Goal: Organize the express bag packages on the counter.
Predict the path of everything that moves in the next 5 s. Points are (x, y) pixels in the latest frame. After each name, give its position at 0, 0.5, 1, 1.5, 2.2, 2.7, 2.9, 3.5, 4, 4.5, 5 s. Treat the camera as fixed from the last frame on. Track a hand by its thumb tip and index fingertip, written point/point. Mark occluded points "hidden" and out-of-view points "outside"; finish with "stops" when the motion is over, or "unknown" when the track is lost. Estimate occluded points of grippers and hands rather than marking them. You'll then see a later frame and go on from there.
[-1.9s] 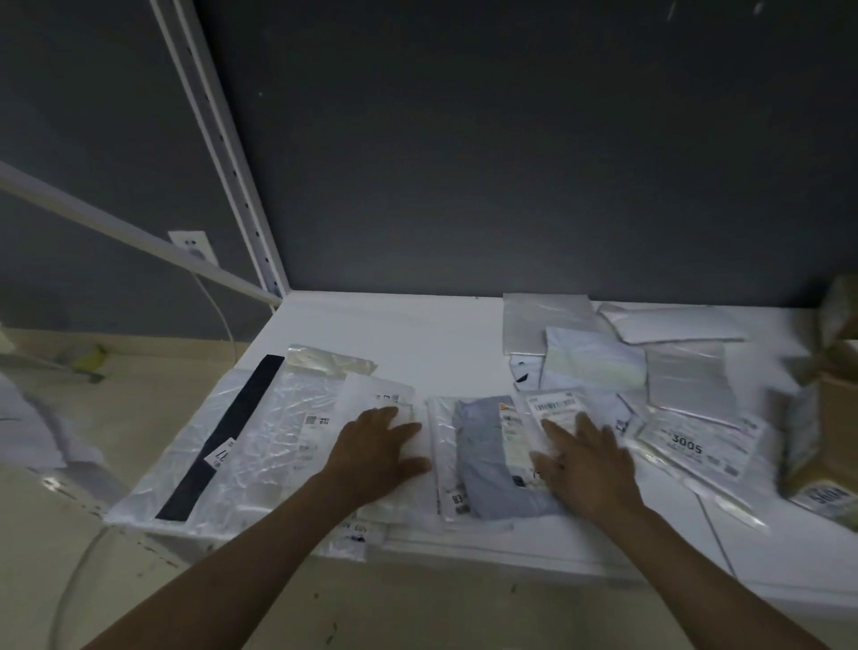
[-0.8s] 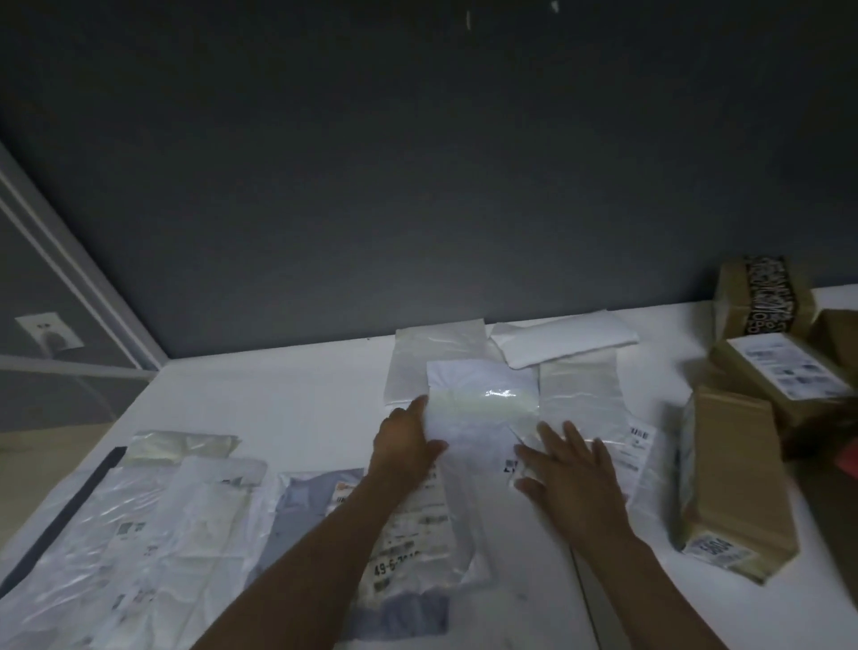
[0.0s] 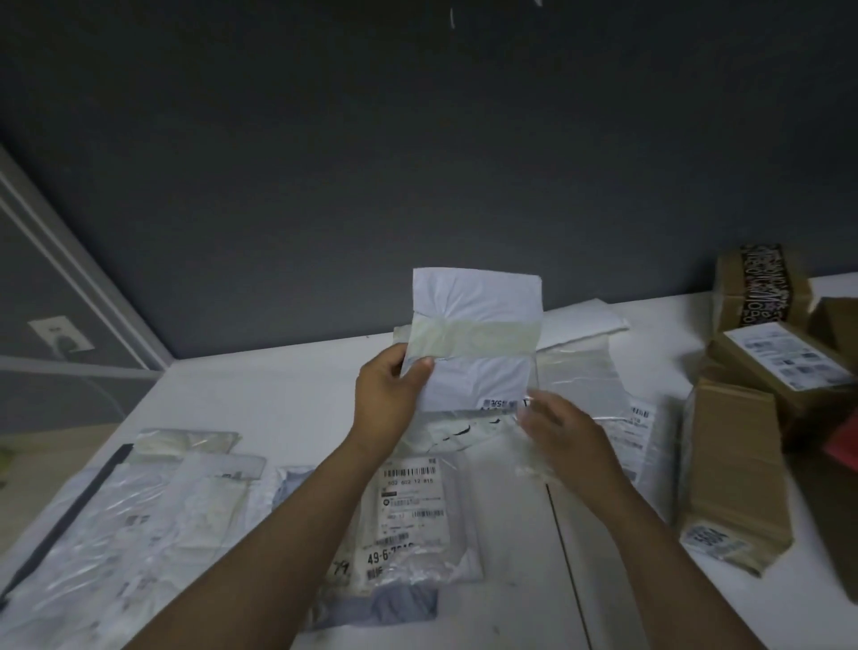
lavender poly bag labeled 1514: (475, 339) (503, 387) (512, 473) (462, 516) (469, 491) (484, 522) stops
white bubble mailer labeled 6603: (429, 351) (429, 351) (429, 351) (429, 351) (429, 351) (429, 351) (442, 354) (451, 343) (475, 448) (282, 428) (126, 508)
left hand: (426, 358)/(433, 365) (419, 387)/(424, 413) (442, 437)/(407, 367) (419, 461)/(406, 482) (374, 490)/(368, 459) (442, 410)/(426, 394) (449, 397)/(433, 369) (376, 340)/(386, 338) (411, 401)/(354, 350) (204, 451)/(205, 467) (44, 533)/(27, 576)
right hand: (518, 401)/(526, 388) (544, 417)/(553, 430) (556, 436)/(562, 382) (494, 450)/(494, 407) (526, 489)/(517, 485) (493, 470)/(502, 424) (496, 468)/(504, 423) (486, 423)/(510, 374) (557, 440)/(547, 413) (409, 468)/(437, 409) (257, 641)/(272, 536)

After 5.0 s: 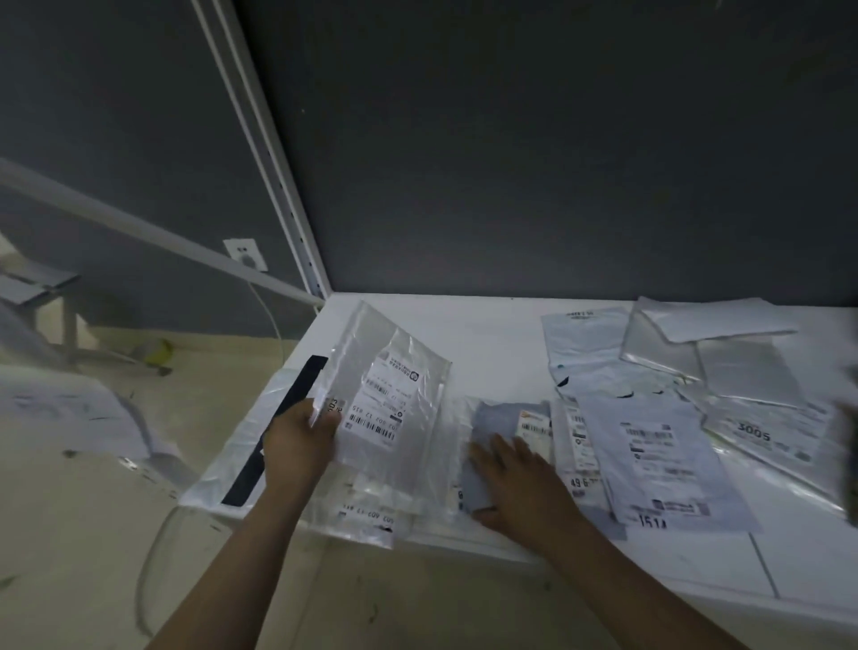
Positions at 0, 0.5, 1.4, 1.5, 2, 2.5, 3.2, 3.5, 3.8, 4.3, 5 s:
gray-blue poly bag with cream label: (520, 449) (530, 420) (526, 447) (541, 461) (530, 470) stops
lavender poly bag labeled 1514: (664, 462) (664, 462) (664, 462) (664, 462) (669, 469) (714, 498) stops
white bubble mailer labeled 6603: (382, 402) (435, 425) (445, 434) (457, 418) stops
pale blue poly bag: (590, 351) (590, 351) (590, 351) (590, 351) (590, 351) (590, 351) (582, 350) (629, 356) (608, 409) (631, 458) (592, 518)
left hand: (329, 407)/(322, 436) (385, 432)/(387, 442) (439, 514)/(436, 471) (446, 482)/(438, 462) (523, 497)/(502, 479) (608, 403)/(575, 366) (594, 362)/(617, 346) (659, 326)/(659, 294) (595, 342)/(593, 360) (574, 434)/(590, 415) (584, 436)/(581, 440)
right hand: (475, 522)/(476, 448) (530, 449)/(531, 442) (512, 485)/(526, 482) (577, 458)/(582, 454) (606, 497)/(626, 458) (667, 487)/(671, 488) (662, 408)/(675, 361) (700, 368)/(708, 381) (743, 362)/(745, 349) (726, 437)/(720, 431) (648, 437)/(652, 387)

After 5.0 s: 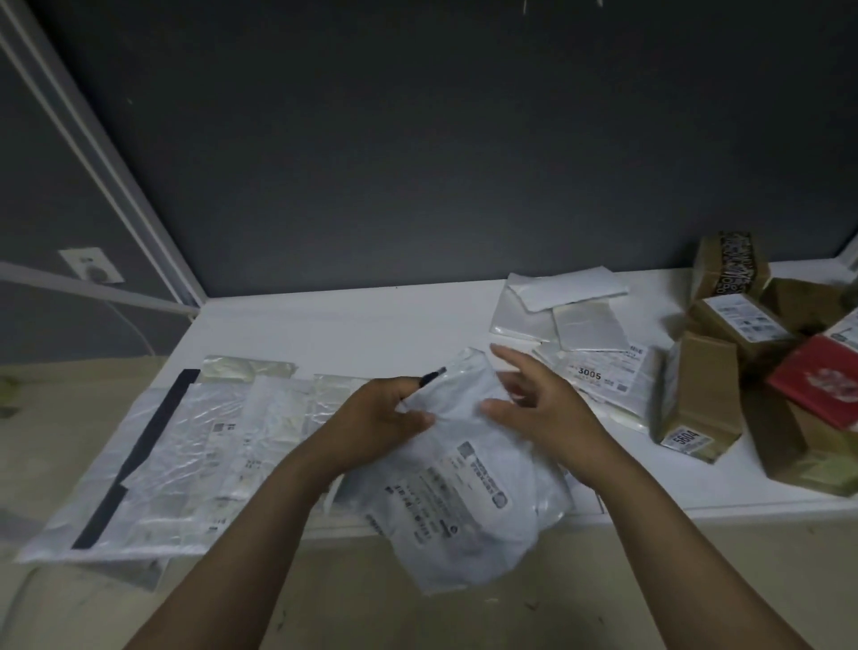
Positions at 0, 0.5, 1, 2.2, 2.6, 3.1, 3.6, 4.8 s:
gray-blue poly bag with cream label: (407, 450) (407, 450) (407, 450) (471, 376) (424, 427) (431, 431) stops
lavender poly bag labeled 1514: (540, 445) (540, 445) (540, 445) (540, 445) (540, 445) (535, 454) (525, 411) (525, 411)
pale blue poly bag: (456, 482) (476, 355) (356, 347) (396, 415) (415, 386) (383, 386) stops
clear bag labeled 3005: (610, 375) (610, 375) (610, 375) (610, 375) (610, 375) (610, 375) (628, 373) (664, 413)
left hand: (432, 411)/(430, 415) (399, 373)/(410, 386) (322, 375)/(308, 357) (358, 424)/(351, 407) (377, 438)/(359, 386) (467, 379)/(470, 361) (620, 404)/(610, 361) (553, 448)/(517, 444)
right hand: (479, 403)/(483, 358) (549, 388)/(552, 369) (440, 434)/(463, 436) (477, 404)/(484, 375) (443, 466)/(450, 421) (498, 410)/(523, 404) (688, 451)/(676, 410) (644, 445)/(620, 417)

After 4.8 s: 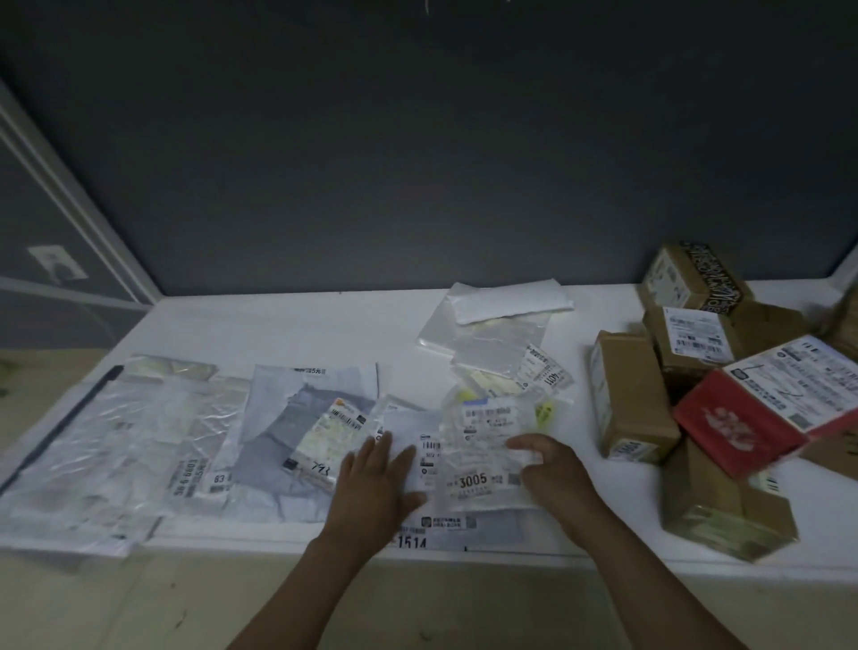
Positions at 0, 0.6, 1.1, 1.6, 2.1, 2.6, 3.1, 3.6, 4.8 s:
clear bag labeled 3005: (485, 453) (427, 480) stops
clear bag labeled 4011: (526, 373) (526, 373) (523, 385) (523, 387) (515, 394) (468, 406) (495, 473) (473, 463) hidden
clear bag with yellow 010 label: (539, 409) (539, 409) (539, 409) (539, 409) (539, 409) (539, 409) (539, 409) (533, 415) (486, 448)
left hand: (424, 474)/(403, 466) (432, 501)/(426, 447) (434, 496)/(426, 442) (431, 500)/(420, 447) (459, 416)/(459, 420) (445, 431)/(451, 420) (437, 506)/(427, 444) (459, 524)/(457, 457) (452, 448)/(459, 436)
right hand: (524, 479)/(504, 447) (518, 435)/(525, 394) (548, 438)/(544, 429) (543, 453)/(537, 442) (563, 415)/(553, 413) (516, 424)/(536, 397) (525, 469)/(545, 427) (537, 471)/(539, 435) (540, 423)/(522, 414)

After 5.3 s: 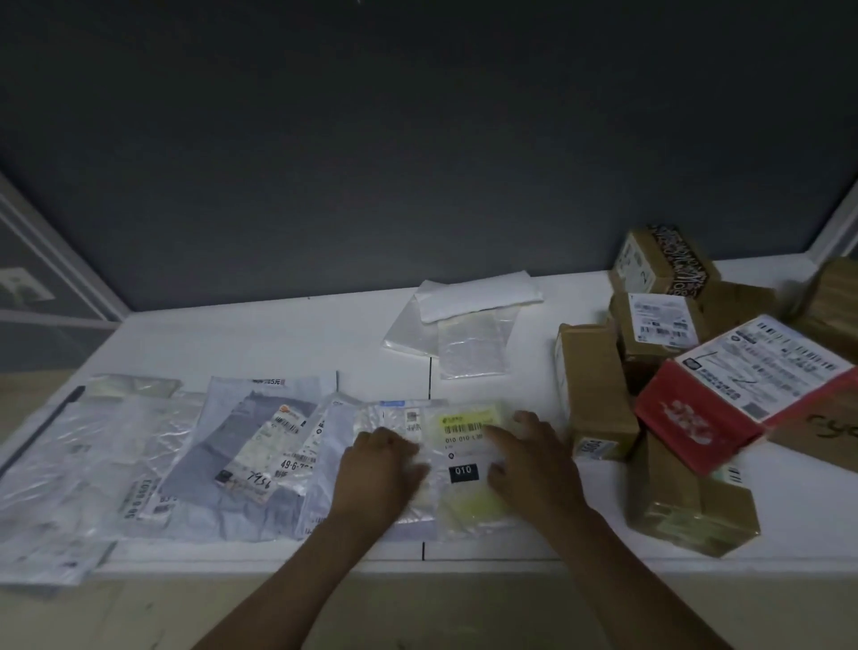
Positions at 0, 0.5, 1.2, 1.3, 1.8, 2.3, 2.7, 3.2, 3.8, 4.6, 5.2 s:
clear bag with yellow 010 label: (472, 466) (448, 467) stops
small white mailer labeled 45-6-5621: (472, 346) (471, 344) (475, 392) (471, 397) (480, 402) (532, 430) (505, 460) stops
narrow white padded mailer: (479, 295) (479, 295) (479, 295) (479, 295) (479, 295) (479, 295) (479, 295) (479, 295) (482, 304) (311, 421) (8, 485)
left hand: (427, 462)/(418, 442) (469, 379)/(460, 349) (423, 408)/(436, 407) (411, 402)/(423, 405) (452, 384)/(415, 340) (491, 446)/(462, 392) (474, 486)/(449, 419) (456, 364)/(442, 332) (415, 330)/(418, 332) (243, 432)/(250, 455) outside
right hand: (489, 458)/(484, 419) (481, 458)/(483, 420) (503, 379)/(522, 352) (495, 385)/(515, 349) (516, 411)/(513, 403) (549, 440)/(541, 404) (513, 469)/(521, 433) (492, 405)/(493, 377) (492, 385)/(495, 360) (318, 408)/(321, 401) (109, 534)/(144, 457)

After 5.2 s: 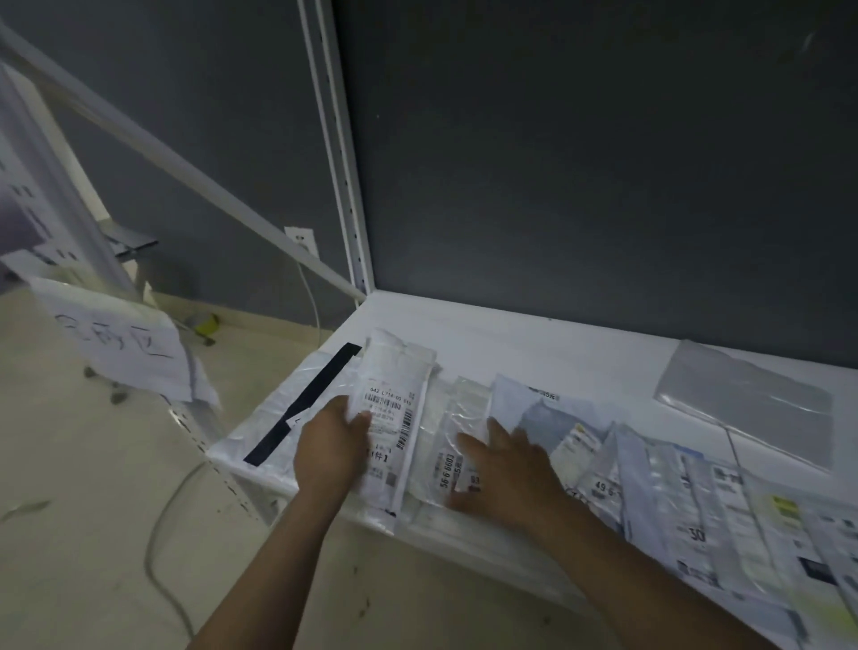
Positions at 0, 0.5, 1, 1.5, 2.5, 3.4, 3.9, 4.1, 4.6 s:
gray-blue poly bag with cream label: (563, 442) (563, 442) (563, 442) (563, 442) (563, 442) (563, 442) (563, 442) (606, 463) (603, 461)
white bubble mailer labeled 6603: (453, 442) (471, 437) (503, 416) (498, 432) (498, 432) hidden hidden hidden hidden
pale blue poly bag: (526, 405) (526, 405) (526, 405) (526, 405) (526, 405) (526, 405) (526, 405) (566, 421) (566, 417)
narrow white padded mailer: (389, 422) (382, 408) (478, 456) (473, 494) hidden hidden hidden hidden hidden
white bubble mailer with yellow-marked label: (748, 402) (748, 402) (748, 402) (748, 402) (753, 398) (566, 395) (454, 415) (449, 410) (450, 408)
left hand: (361, 409)/(358, 424) (364, 403)/(363, 390) (469, 444)/(453, 420) (492, 403)/(485, 382) (698, 437)/(712, 428) (522, 396)/(509, 388) (402, 407)/(391, 389) stops
right hand: (444, 499)/(458, 433) (487, 449)/(480, 461) (515, 474)/(511, 432) (528, 473)/(536, 436) (841, 495)/(827, 459) (612, 434)/(613, 430) (523, 536)/(535, 461) (547, 490)/(547, 462) (544, 489)/(543, 465)

